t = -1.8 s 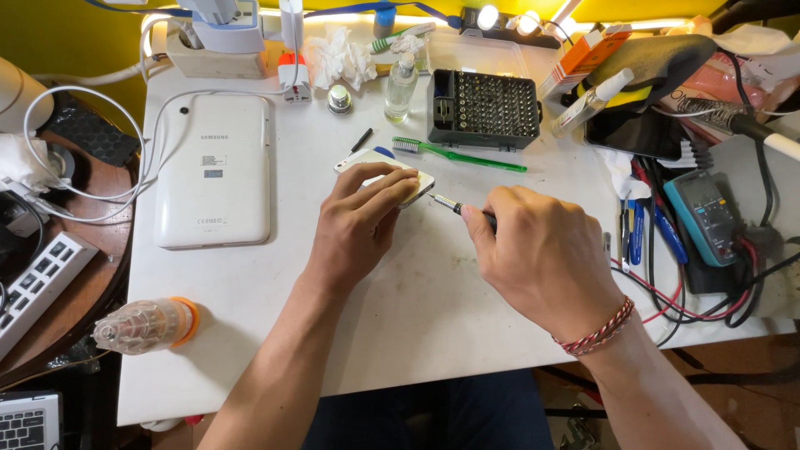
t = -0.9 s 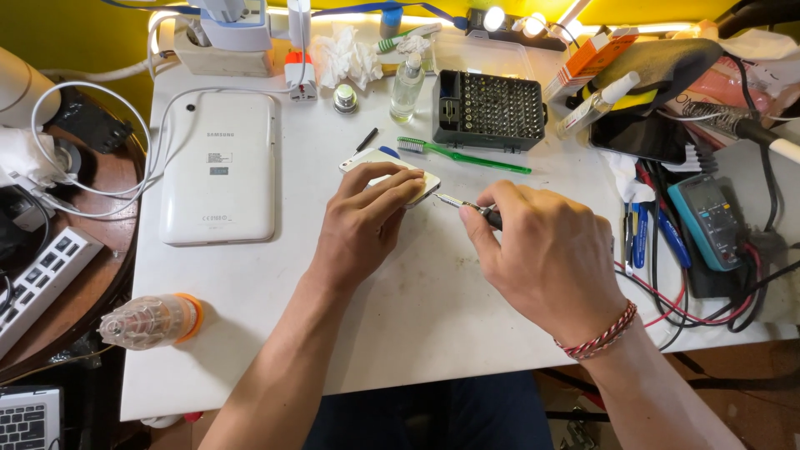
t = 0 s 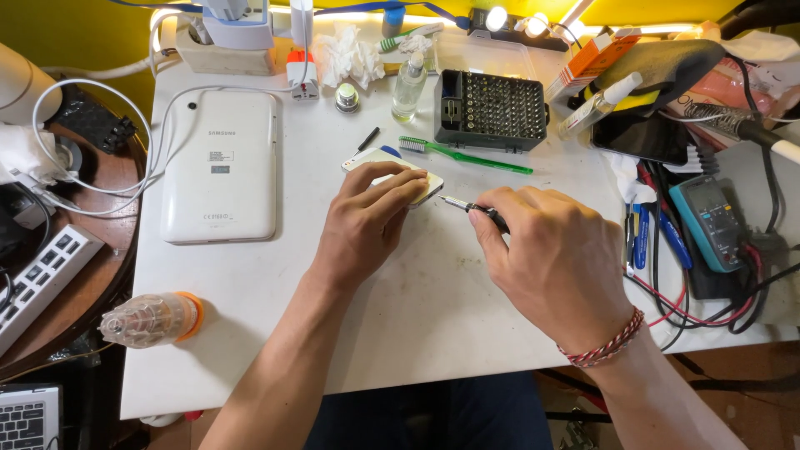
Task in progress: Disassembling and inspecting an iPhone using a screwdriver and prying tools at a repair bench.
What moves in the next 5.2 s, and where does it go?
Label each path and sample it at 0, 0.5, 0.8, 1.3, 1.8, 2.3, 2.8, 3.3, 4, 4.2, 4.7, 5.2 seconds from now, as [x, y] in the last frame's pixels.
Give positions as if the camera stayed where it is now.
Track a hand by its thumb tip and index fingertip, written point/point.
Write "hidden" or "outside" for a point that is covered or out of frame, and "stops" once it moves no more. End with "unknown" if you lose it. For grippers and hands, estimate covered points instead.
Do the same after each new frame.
large black precision screwdriver: [499, 220] [506, 220] [501, 218] [499, 218] [498, 218] [499, 218] [505, 220] [498, 224] [490, 229] [490, 230] [484, 228] [485, 226]
right hand: [475, 217]/[486, 215] [485, 216]/[488, 214] [478, 215]/[483, 211] [479, 214]/[483, 211] [477, 214]/[482, 211] [478, 212]/[482, 210] [486, 216]/[489, 214] [501, 220]/[464, 199] [486, 224]/[451, 195] [482, 227]/[445, 197] [483, 234]/[447, 189] [477, 227]/[440, 199]

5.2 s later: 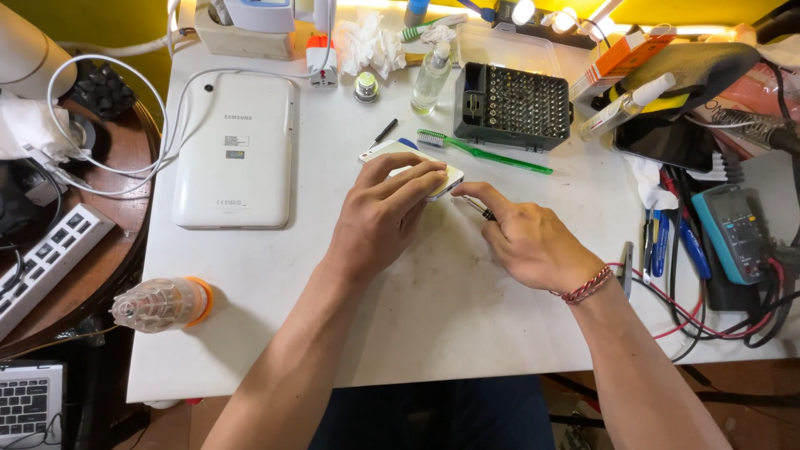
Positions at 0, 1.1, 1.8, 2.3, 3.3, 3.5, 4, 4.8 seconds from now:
white and silver iPhone: [411, 166] [412, 165] [412, 165] [413, 166] [410, 165] [411, 164] [423, 171] [412, 197]
large black precision screwdriver: [505, 226] [509, 222] [511, 219] [513, 213] [516, 215] [531, 212] stops
left hand: [430, 184]/[449, 179] [432, 185]/[451, 180] [431, 184]/[451, 179] [432, 186]/[451, 179] [433, 183]/[450, 181] [433, 183]/[449, 182] [435, 192]/[453, 184] [417, 261]/[444, 234]
right hand: [496, 227]/[458, 196] [482, 212]/[470, 196] [485, 208]/[484, 197] [485, 201]/[485, 187] [454, 190]/[460, 189] [461, 183]/[464, 185] [472, 178]/[462, 164] [437, 224]/[435, 221]

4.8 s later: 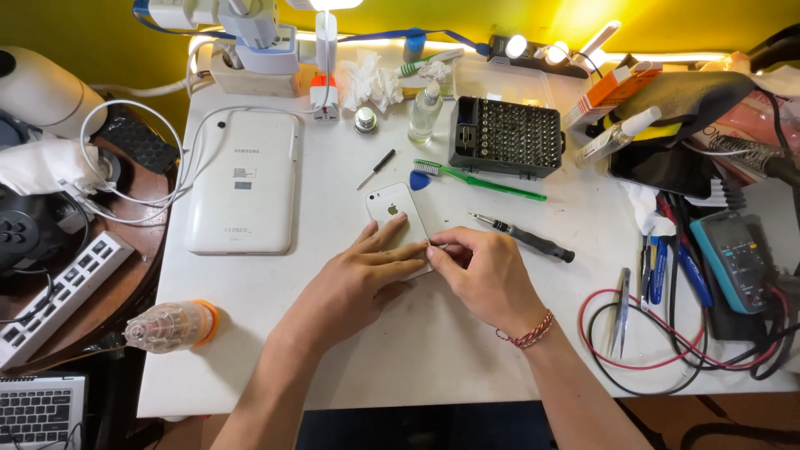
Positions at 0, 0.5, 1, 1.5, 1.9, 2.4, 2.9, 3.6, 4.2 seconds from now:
left hand: [410, 286]/[436, 260] [413, 280]/[435, 261] [409, 278]/[424, 250] [409, 271]/[415, 247] [409, 270]/[415, 248] [320, 215]/[329, 215] [295, 215]/[313, 217] [352, 230]/[352, 243] [353, 228]/[353, 240]
right hand: [430, 250]/[429, 247] [460, 220]/[458, 215] [443, 214]/[446, 215] [442, 213]/[453, 217] [446, 211]/[457, 217] [343, 174]/[354, 179] [330, 178]/[342, 187] [327, 197]/[336, 191] [325, 160]/[331, 166]

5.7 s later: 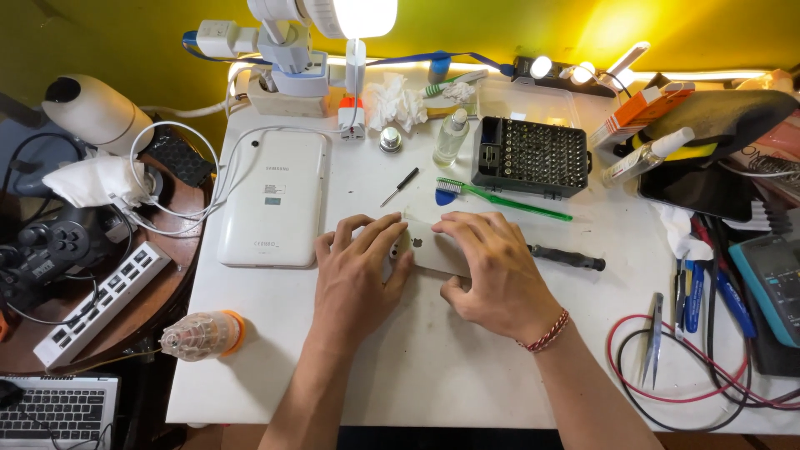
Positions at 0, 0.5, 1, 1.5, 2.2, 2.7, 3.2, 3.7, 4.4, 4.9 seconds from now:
white and silver iPhone: [431, 250] [435, 255] [434, 257] [437, 260] [453, 263] [453, 263] [453, 263] [453, 263] [448, 259] [451, 243]
green toothbrush: [504, 201] [504, 201] [504, 200] [500, 207] [629, 257] [632, 262] [641, 263] stops
left hand: [410, 253]/[406, 226] [422, 277]/[413, 221] [426, 283]/[425, 236] [433, 287]/[421, 231] [569, 294]/[582, 275] [578, 288]/[587, 274] [419, 224]/[426, 218] [400, 217]/[407, 210] [457, 287]/[447, 234] [455, 278]/[453, 210]
right hand: [451, 279]/[435, 229] [441, 281]/[440, 233] [511, 212]/[514, 202] [509, 206]/[512, 205] [630, 270]/[640, 269] [635, 260]/[650, 255] [476, 221]/[472, 207] [444, 206]/[449, 208] [447, 285]/[464, 239] [448, 286]/[463, 217]

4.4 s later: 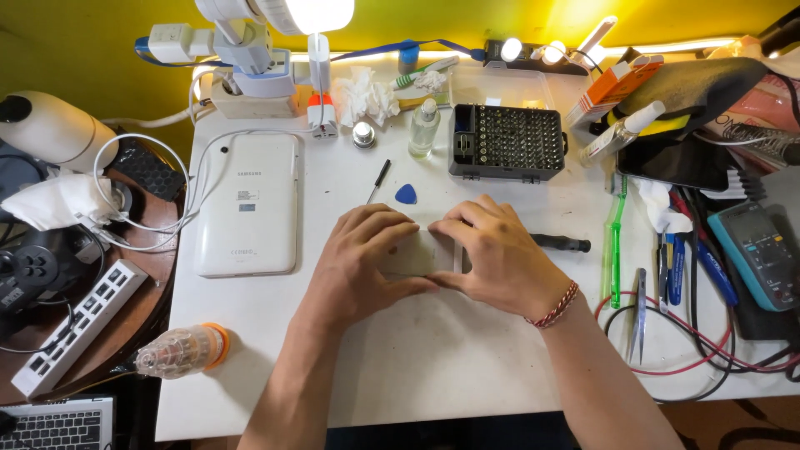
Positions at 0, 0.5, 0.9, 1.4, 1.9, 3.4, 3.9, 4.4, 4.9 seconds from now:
white and silver iPhone: [419, 254] [417, 239] [419, 254] [418, 264] [419, 261] [411, 274] [404, 228] [398, 236] [387, 246]
left hand: [433, 281]/[418, 228] [429, 271]/[420, 205] [435, 291]/[427, 223] [436, 303]/[429, 223] [445, 311]/[434, 226] [423, 260]/[437, 288] [388, 236]/[390, 238] [386, 238]/[384, 240] [384, 240]/[375, 224]
right hand: [423, 279]/[437, 232] [421, 281]/[430, 211] [421, 298]/[426, 223] [422, 317]/[423, 240] [427, 303]/[425, 232] [432, 247]/[439, 228] [478, 226]/[476, 214] [477, 233]/[470, 229] [433, 277]/[417, 254]

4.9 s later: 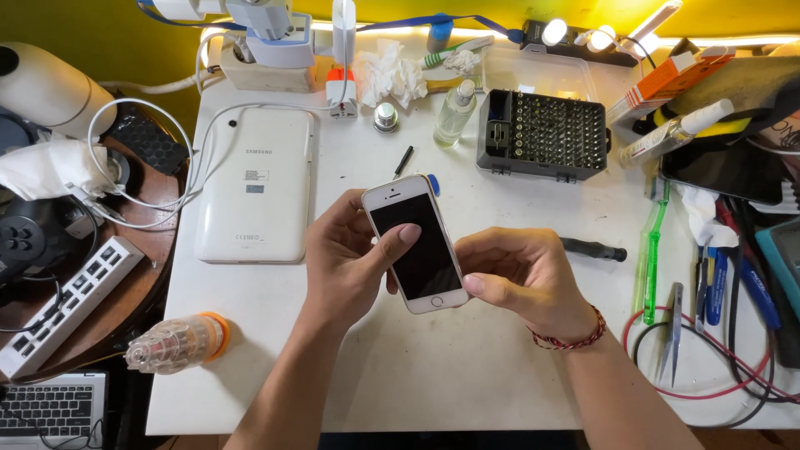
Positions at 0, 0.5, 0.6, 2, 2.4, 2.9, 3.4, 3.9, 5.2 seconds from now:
white and silver iPhone: [416, 244] [417, 250] [418, 251] [423, 253] [426, 260] [411, 234] [440, 234] [434, 247] [450, 261]
left hand: [409, 235]/[399, 216] [415, 235]/[410, 212] [416, 237]/[412, 207] [419, 235]/[414, 184] [418, 242]/[415, 193] [391, 219]/[391, 201] [430, 231]/[407, 165] [411, 211]/[408, 193] [446, 295]/[453, 226]
right hand: [463, 282]/[444, 253] [460, 294]/[443, 262] [462, 292]/[445, 264] [458, 279]/[449, 273] [457, 280]/[449, 279] [459, 265]/[430, 236] [457, 252]/[480, 218] [424, 274]/[437, 214] [438, 300]/[465, 229]

